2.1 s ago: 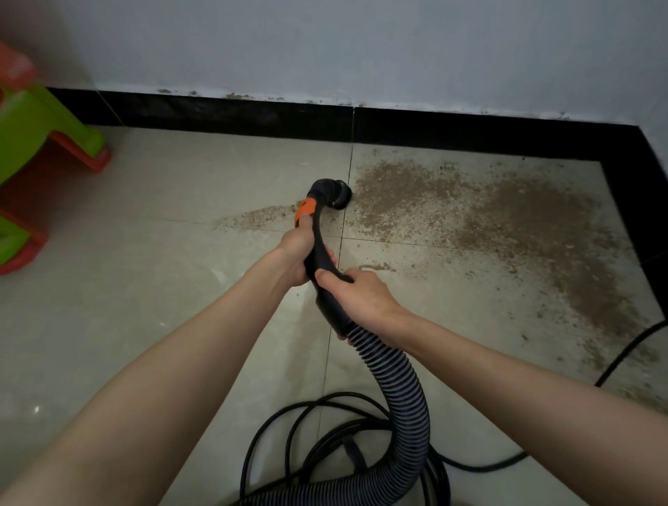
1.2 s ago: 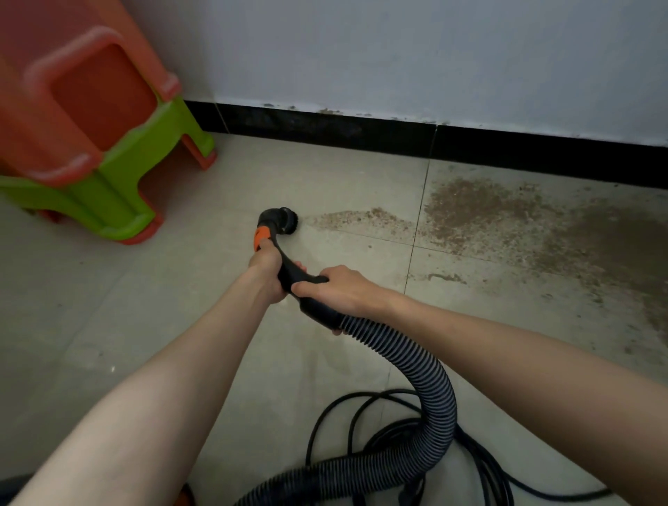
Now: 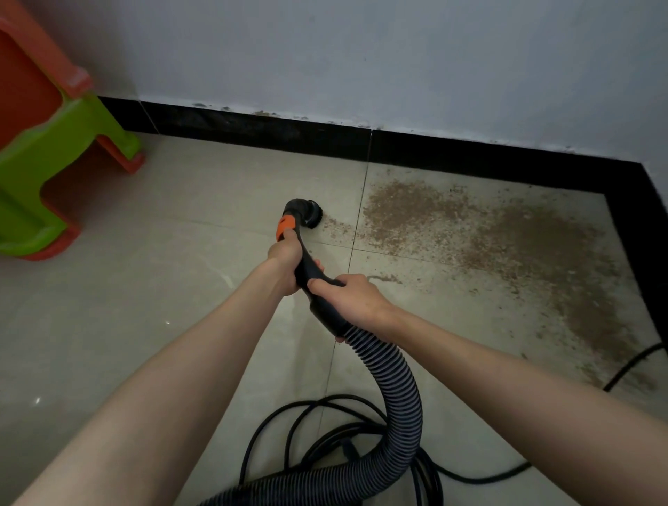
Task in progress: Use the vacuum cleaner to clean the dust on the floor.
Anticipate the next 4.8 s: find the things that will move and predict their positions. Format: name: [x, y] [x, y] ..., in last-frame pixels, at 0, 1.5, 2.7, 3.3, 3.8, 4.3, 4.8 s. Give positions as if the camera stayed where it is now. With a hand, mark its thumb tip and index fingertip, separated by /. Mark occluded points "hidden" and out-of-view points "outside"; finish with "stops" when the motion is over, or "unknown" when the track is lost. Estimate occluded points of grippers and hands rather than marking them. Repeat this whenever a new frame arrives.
black vacuum handle with orange collar, nozzle and ribbed hose: [309, 271] [349, 235] [282, 318] [315, 310] [326, 316] [286, 365] [339, 416]
left hand: [294, 222]/[304, 250] [343, 188]/[343, 211] [255, 256]/[272, 287] [293, 250]/[302, 278] [307, 250]/[314, 272] [249, 297]/[261, 319] [305, 333]/[309, 356]
right hand: [305, 285]/[319, 302] [344, 237]/[350, 255] [284, 331]/[300, 345] [320, 323]/[332, 342] [331, 330]/[342, 350] [300, 383]/[314, 394] [359, 447]/[370, 464]

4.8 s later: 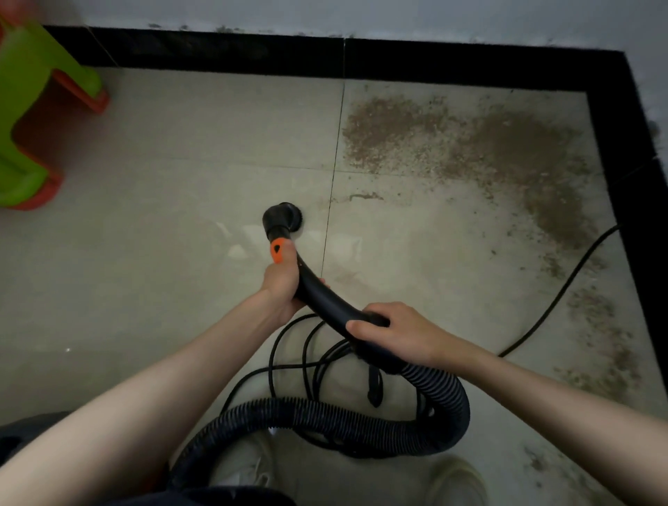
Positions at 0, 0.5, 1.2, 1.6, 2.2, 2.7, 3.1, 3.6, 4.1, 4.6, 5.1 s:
black vacuum handle with orange collar, nozzle and ribbed hose: [327, 305] [368, 280] [419, 282] [366, 282] [343, 234] [355, 246] [394, 204] [366, 237] [378, 240] [418, 231] [432, 275]
left hand: [292, 243]/[298, 265] [349, 217]/[351, 240] [409, 213]/[415, 246] [341, 216]/[348, 242] [323, 175]/[335, 206] [325, 177]/[329, 204] [359, 146]/[366, 173] [341, 181]/[349, 208] [348, 182]/[355, 197] [383, 183]/[390, 207] [394, 253]/[408, 237]
right hand: [342, 320]/[354, 334] [383, 300]/[390, 313] [427, 298]/[430, 313] [375, 295]/[382, 305] [353, 245]/[367, 258] [364, 260]/[369, 265] [410, 214]/[412, 238] [375, 247]/[385, 261] [394, 260]/[399, 269] [424, 244]/[439, 272] [440, 280]/[461, 318]

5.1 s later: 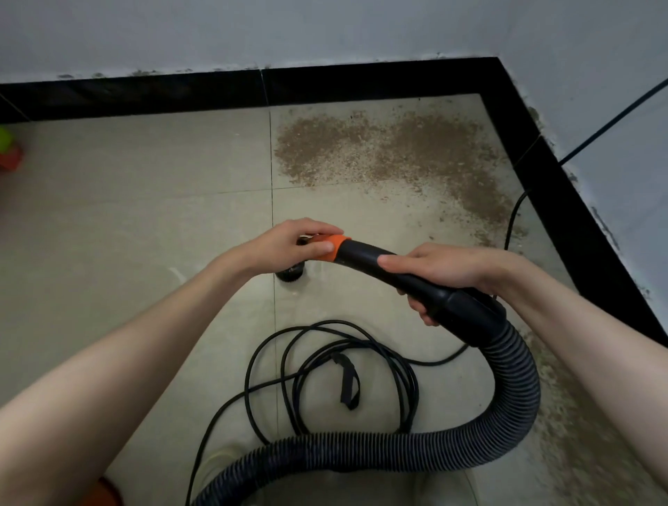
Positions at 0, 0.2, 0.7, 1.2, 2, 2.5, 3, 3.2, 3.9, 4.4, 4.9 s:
black vacuum handle with orange collar, nozzle and ribbed hose: [367, 260] [377, 263] [354, 289] [352, 258] [302, 238] [271, 206] [273, 172] [278, 166] [312, 165] [349, 157] [321, 156]
left hand: [331, 247]/[342, 231] [343, 256]/[356, 238] [317, 288]/[328, 268] [325, 252]/[325, 225] [257, 189]/[271, 201] [244, 151]/[262, 178] [254, 123]/[270, 145] [262, 117]/[275, 140] [304, 114]/[314, 137] [351, 109]/[350, 136] [311, 106]/[309, 130]
right hand: [371, 260]/[399, 293] [381, 264]/[412, 296] [357, 291]/[395, 315] [353, 265]/[380, 289] [324, 261]/[341, 261] [284, 216]/[310, 236] [279, 184]/[299, 192] [280, 177]/[297, 187] [312, 176]/[322, 187] [349, 166]/[356, 180] [324, 166]/[337, 178]

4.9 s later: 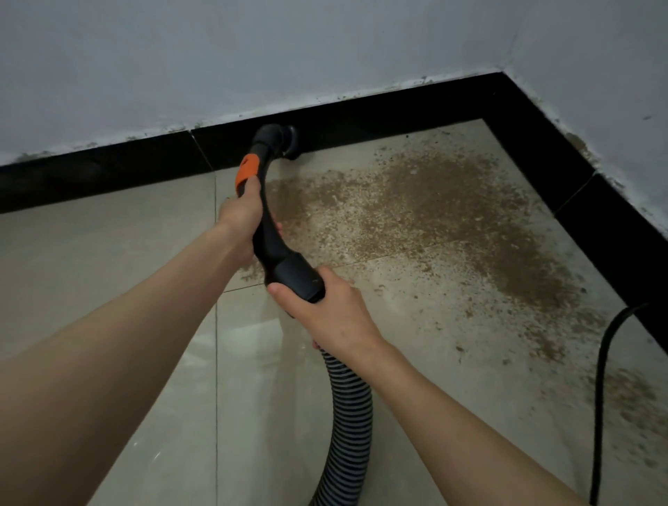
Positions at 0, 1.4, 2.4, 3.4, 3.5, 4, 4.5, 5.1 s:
black vacuum handle with orange collar, nozzle and ribbed hose: [272, 250] [224, 298] [292, 275] [263, 266] [240, 273] [205, 326] [207, 326] [243, 328]
left hand: [253, 176]/[259, 204] [196, 234]/[203, 252] [279, 206]/[280, 225] [249, 199]/[250, 220] [225, 208]/[229, 229] [183, 261]/[193, 282] [188, 263]/[196, 282] [215, 258]/[223, 271]
right hand: [269, 283]/[297, 290] [222, 333]/[262, 335] [290, 306]/[318, 318] [260, 295]/[284, 313] [237, 304]/[265, 321] [203, 372]/[244, 374] [206, 373]/[252, 371] [241, 374]/[281, 377]

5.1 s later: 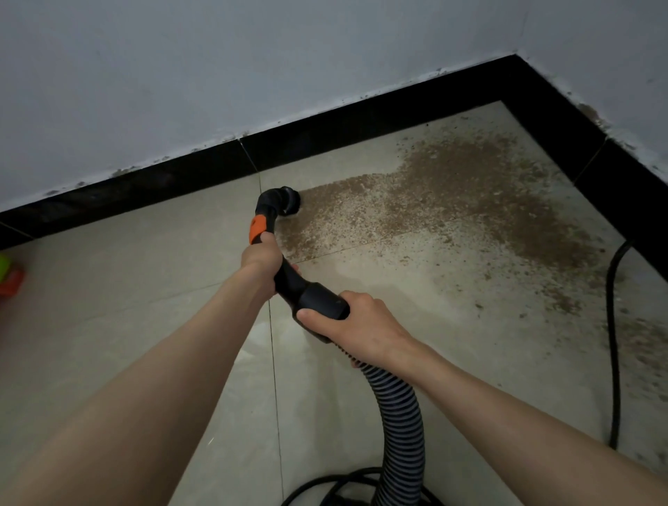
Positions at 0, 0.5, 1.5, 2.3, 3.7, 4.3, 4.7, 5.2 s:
black vacuum handle with orange collar, nozzle and ribbed hose: [292, 287] [283, 270] [333, 265] [361, 258] [274, 321] [306, 302] [333, 299] [367, 300]
left hand: [267, 236]/[273, 248] [265, 220]/[267, 235] [321, 211]/[321, 229] [358, 201]/[359, 218] [247, 265]/[258, 281] [280, 244]/[290, 261] [308, 237]/[312, 253] [348, 233]/[349, 251]
right hand: [295, 311]/[324, 320] [288, 291]/[313, 303] [339, 290]/[363, 302] [363, 283]/[386, 296] [278, 353]/[312, 355] [314, 330]/[344, 345] [343, 328]/[368, 343] [375, 332]/[395, 342]

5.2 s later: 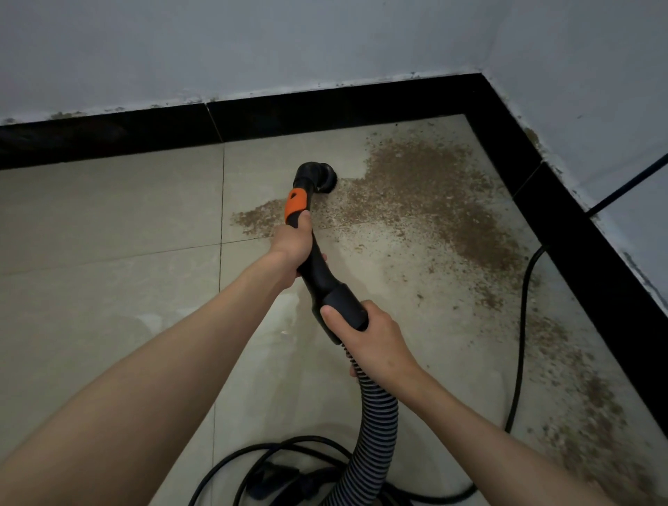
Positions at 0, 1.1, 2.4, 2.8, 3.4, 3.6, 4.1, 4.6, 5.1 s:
black vacuum handle with orange collar, nozzle and ribbed hose: [318, 279] [230, 271] [232, 311] [260, 304] [304, 303] [320, 305] [346, 301] [272, 300] [222, 344]
left hand: [308, 212]/[307, 232] [212, 211]/[219, 233] [209, 248]/[225, 269] [237, 242]/[245, 260] [286, 234]/[289, 253] [308, 234]/[306, 252] [340, 228]/[337, 249] [255, 232]/[259, 252] [197, 275]/[209, 293]
right hand: [322, 307]/[340, 320] [225, 298]/[263, 311] [231, 344]/[269, 367] [261, 336]/[292, 356] [306, 336]/[330, 353] [323, 338]/[344, 353] [344, 333]/[362, 351] [271, 331]/[299, 346] [216, 387]/[255, 403]

